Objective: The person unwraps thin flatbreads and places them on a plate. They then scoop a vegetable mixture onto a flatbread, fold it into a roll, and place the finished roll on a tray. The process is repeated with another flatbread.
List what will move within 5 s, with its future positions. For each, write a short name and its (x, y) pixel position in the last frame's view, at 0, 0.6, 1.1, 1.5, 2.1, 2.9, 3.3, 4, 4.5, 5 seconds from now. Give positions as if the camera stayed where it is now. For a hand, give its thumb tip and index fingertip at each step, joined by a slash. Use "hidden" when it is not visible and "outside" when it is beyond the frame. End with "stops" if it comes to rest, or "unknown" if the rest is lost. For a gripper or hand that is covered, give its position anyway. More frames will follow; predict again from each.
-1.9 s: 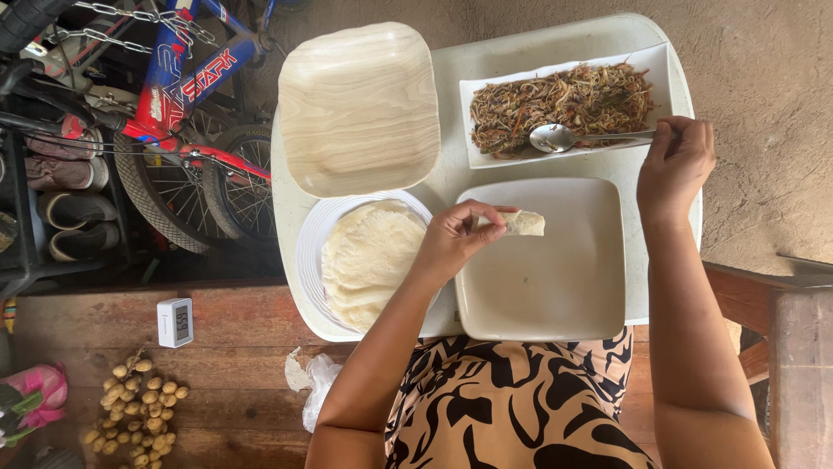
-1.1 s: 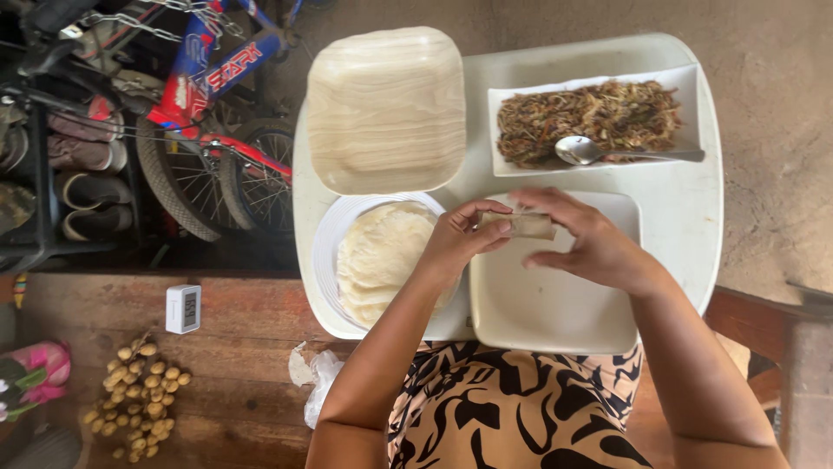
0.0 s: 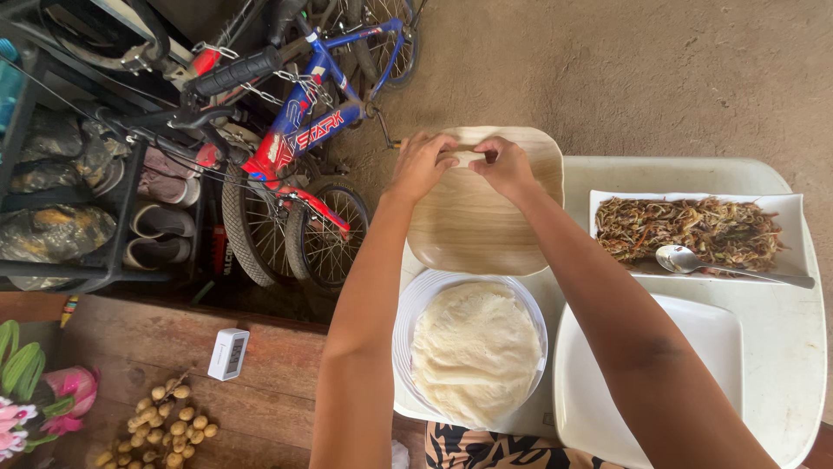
thin round flatbread wrapper: (475, 349) (475, 349) (475, 349) (484, 378) (543, 386) (657, 415) (646, 406) (652, 396) stops
left hand: (456, 164)/(454, 148) (452, 159)/(447, 145) (437, 281)/(424, 254) (459, 363)/(449, 337) (512, 425)/(511, 376) (615, 384)/(615, 359) (627, 358)/(636, 348) (652, 347)/(651, 343) (661, 345)/(658, 338) (652, 342)/(660, 341)
right hand: (471, 166)/(479, 151) (480, 158)/(490, 148) (518, 281)/(513, 271) (504, 349)/(510, 338) (573, 353)/(567, 354) (721, 442)/(728, 425) (685, 397)/(698, 393) (680, 425)/(730, 399) (685, 426)/(723, 414) (694, 422)/(720, 411)

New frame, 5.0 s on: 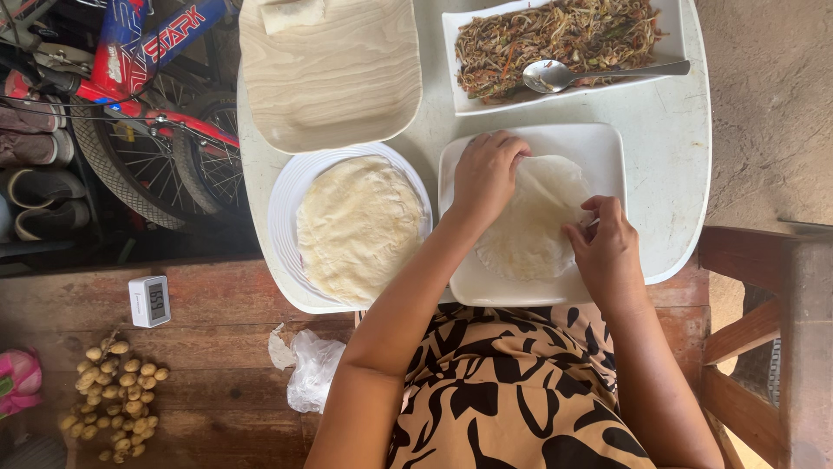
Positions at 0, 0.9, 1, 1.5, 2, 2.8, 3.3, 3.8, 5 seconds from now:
metal spoon: (591, 74) (591, 74) (591, 74) (594, 71) (618, 18) outside (696, 16) (689, 28) (660, 33)
left hand: (518, 158)/(524, 154) (527, 186)/(529, 168) (514, 164)/(514, 148) (469, 98)/(449, 72) (462, 101)/(448, 71) (468, 101)/(458, 71) (567, 39)/(570, 39) (596, 53)/(590, 39) (584, 36)/(578, 24)
right hand: (566, 227)/(588, 210) (639, 123)/(635, 119) (660, 83)/(657, 65) (668, 56)/(682, 52) outside outside outside outside outside/(738, 2)

